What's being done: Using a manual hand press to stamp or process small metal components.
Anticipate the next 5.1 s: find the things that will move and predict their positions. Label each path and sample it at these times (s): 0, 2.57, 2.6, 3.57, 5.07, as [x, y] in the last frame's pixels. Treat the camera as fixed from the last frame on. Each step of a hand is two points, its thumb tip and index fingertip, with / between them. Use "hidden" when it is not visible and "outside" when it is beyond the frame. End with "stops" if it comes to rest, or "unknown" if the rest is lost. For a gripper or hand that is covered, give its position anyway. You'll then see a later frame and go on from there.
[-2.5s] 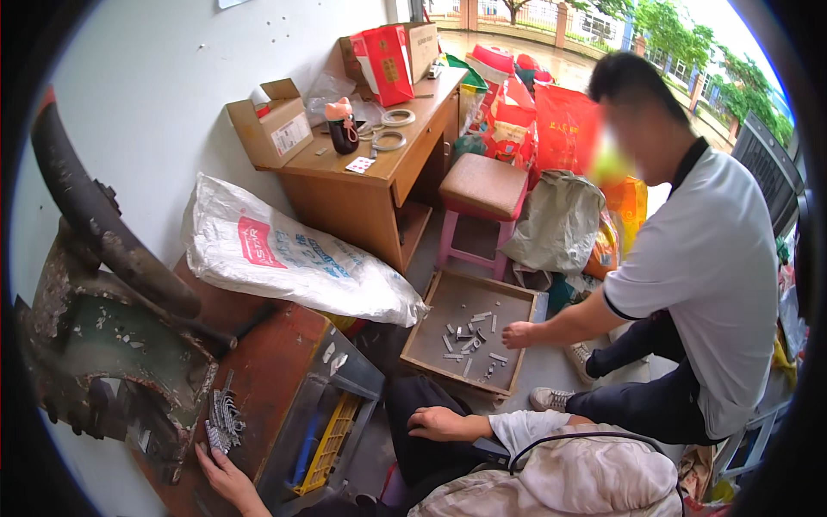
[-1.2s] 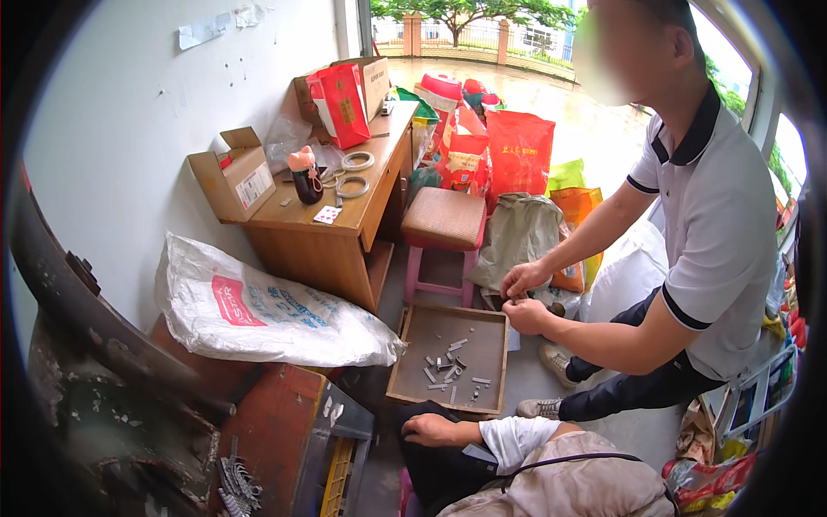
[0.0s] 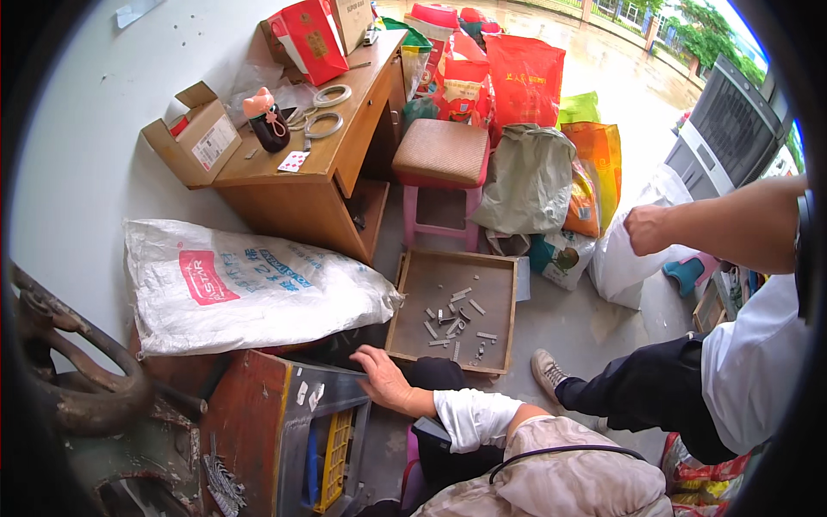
white woven sack: [252, 287] [340, 360] [316, 385] [334, 491] outside
left hand: outside [299, 500]/[281, 490] [299, 501]/[281, 492] outside outside
right hand: [361, 383]/[353, 358] [359, 254]/[348, 216] [360, 268]/[347, 231] [392, 368]/[379, 362] outside/[339, 504]

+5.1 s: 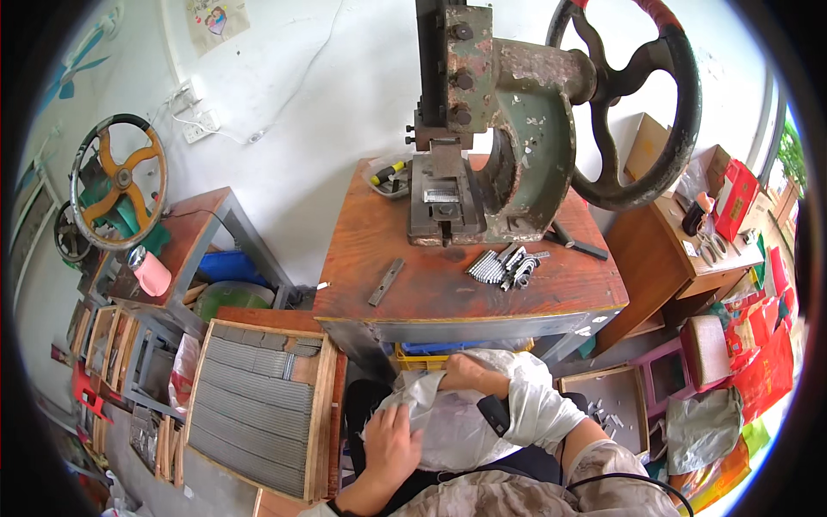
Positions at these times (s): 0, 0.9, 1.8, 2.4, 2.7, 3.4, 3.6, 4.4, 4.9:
white woven sack: [452, 420] [469, 412] [458, 392] [480, 390] [487, 398] [479, 396] [475, 396] [482, 386] [472, 392]
left hand: [416, 430]/[403, 411] [417, 389]/[425, 386] [488, 423]/[482, 402] [445, 398]/[421, 369] [436, 375]/[443, 375] [412, 393]/[428, 392] [429, 408]/[445, 415] [415, 390]/[422, 383] [419, 393]/[432, 386]
right hand: [433, 385]/[442, 375] [505, 404]/[515, 396] [512, 380]/[512, 370] [529, 369]/[516, 369] [531, 374]/[531, 376] [489, 434]/[478, 413] [484, 398]/[474, 363] [478, 409]/[476, 393] [479, 388]/[476, 367]

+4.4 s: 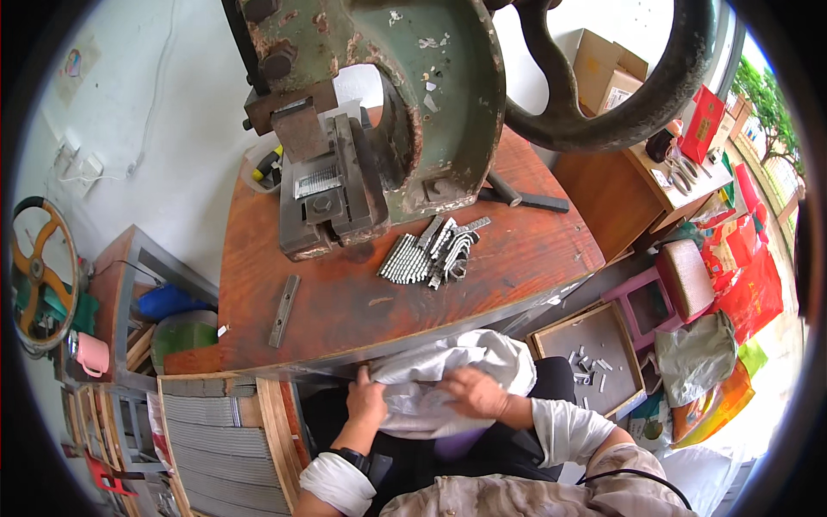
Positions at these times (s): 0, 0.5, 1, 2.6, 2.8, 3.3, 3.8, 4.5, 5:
white woven sack: [446, 381] [437, 387] [418, 388] [448, 373] [448, 373] [448, 373] [448, 373] [435, 380] [431, 384]
pile of curled metal strips: [430, 253] [430, 253] [430, 253] [448, 253] [423, 255] [436, 258] [419, 267] [432, 261] [455, 279]
left hand: [376, 395]/[382, 384] [381, 398]/[392, 387] [393, 400]/[393, 399] [428, 282]/[422, 227] [408, 292]/[389, 235] [432, 294]/[400, 233] [362, 336]/[353, 307] [449, 434]/[437, 434] [416, 398]/[417, 387]
right hand: [449, 403]/[443, 387] [447, 372]/[437, 350] [449, 371]/[434, 354] [475, 267]/[464, 237] [461, 272]/[452, 238] [466, 281]/[453, 229] [421, 305]/[402, 246] [415, 281]/[398, 250] [428, 234]/[423, 213]

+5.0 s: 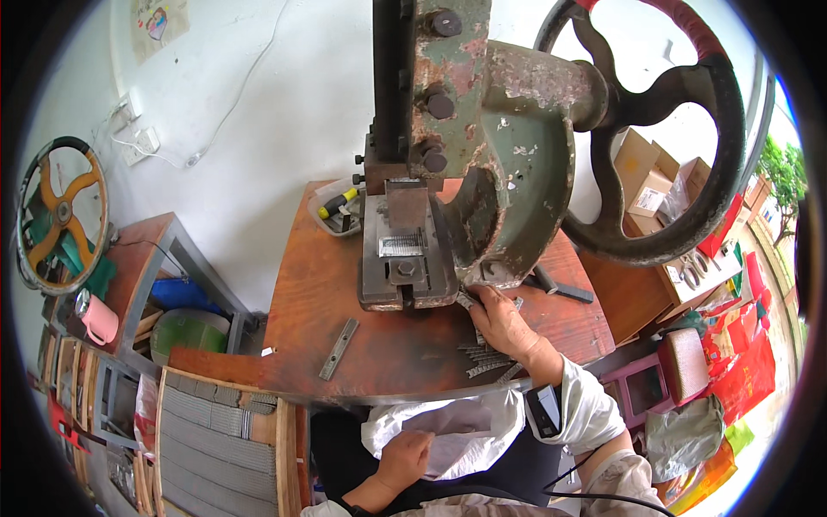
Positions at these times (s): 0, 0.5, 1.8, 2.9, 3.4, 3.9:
white woven sack: [446, 433] [444, 429] [449, 436] [434, 433] [431, 427] [424, 428]
pile of curled metal strips: [488, 346] [490, 340] [470, 365] hidden hidden hidden
flat metal bar: [339, 349] [339, 349] [339, 349] [339, 349] [344, 344] [357, 298]
left hand: [430, 443]/[432, 434] [461, 437]/[461, 421] [421, 435]/[421, 428] [374, 455]/[369, 425] [346, 363]/[331, 348] [314, 356]/[301, 340]
right hand: [473, 306]/[471, 287] [521, 305]/[499, 305] [484, 392]/[480, 328] [453, 464]/[442, 442] [433, 446]/[423, 433] [503, 353]/[499, 346]

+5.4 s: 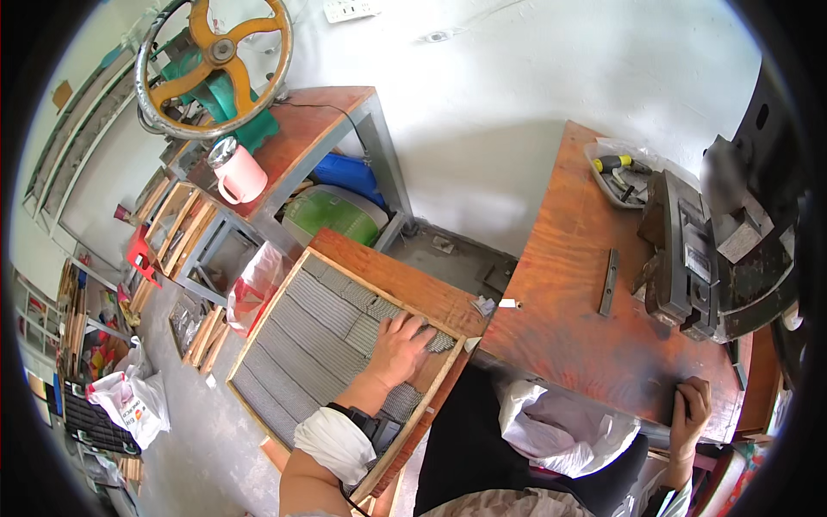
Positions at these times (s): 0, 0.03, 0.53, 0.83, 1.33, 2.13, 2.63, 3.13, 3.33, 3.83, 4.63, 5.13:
bundle of grey metal strips: [437, 341] [437, 341] [436, 342] [438, 342] [435, 344] [432, 348] [430, 347] [403, 323] [540, 321] [568, 323] [559, 326] [559, 316]
left hand: [423, 349]/[433, 332] [424, 349]/[433, 332] [423, 353]/[432, 331] [425, 354]/[436, 330] [422, 354]/[433, 331] [427, 362]/[428, 335] [425, 360]/[425, 336] [413, 342]/[402, 321] [541, 344]/[529, 312] [567, 347]/[558, 309] [545, 355]/[547, 305] [559, 330]/[548, 302]

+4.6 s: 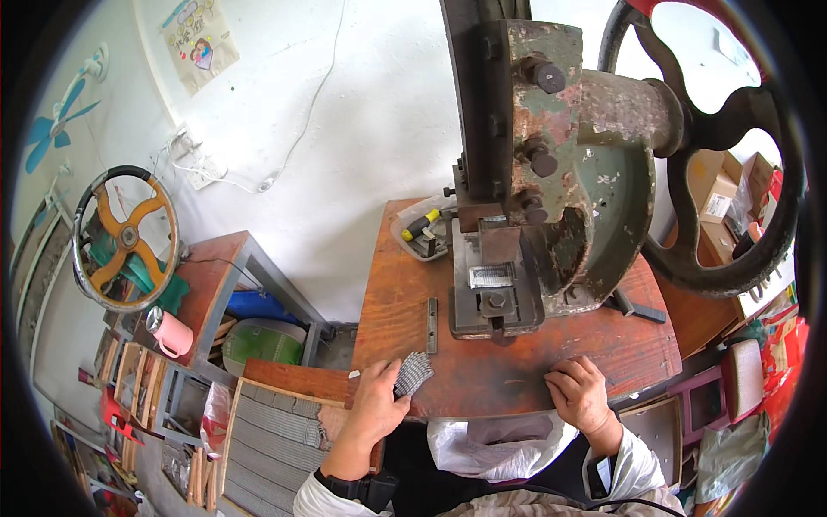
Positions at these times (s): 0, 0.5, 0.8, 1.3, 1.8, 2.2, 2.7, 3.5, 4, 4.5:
bundle of grey metal strips: [412, 374] [408, 366] [445, 289] [480, 269] [487, 275] [488, 276] [491, 273] stops
left hand: [411, 398]/[395, 362] [412, 377]/[395, 360] [454, 300]/[435, 294] [499, 270]/[469, 272] [476, 266]/[469, 268] [471, 262]/[471, 255] [469, 264]/[471, 252] [473, 273]/[465, 245] [481, 266]/[480, 250] [477, 265]/[476, 254]
right hand: [554, 383]/[553, 377] [554, 386]/[553, 378] [553, 385]/[553, 378] [553, 390]/[551, 381] [552, 388]/[552, 378] [528, 298]/[530, 285] [517, 288]/[528, 276] [486, 294]/[488, 259] [490, 309]/[502, 252] [507, 291]/[515, 254]

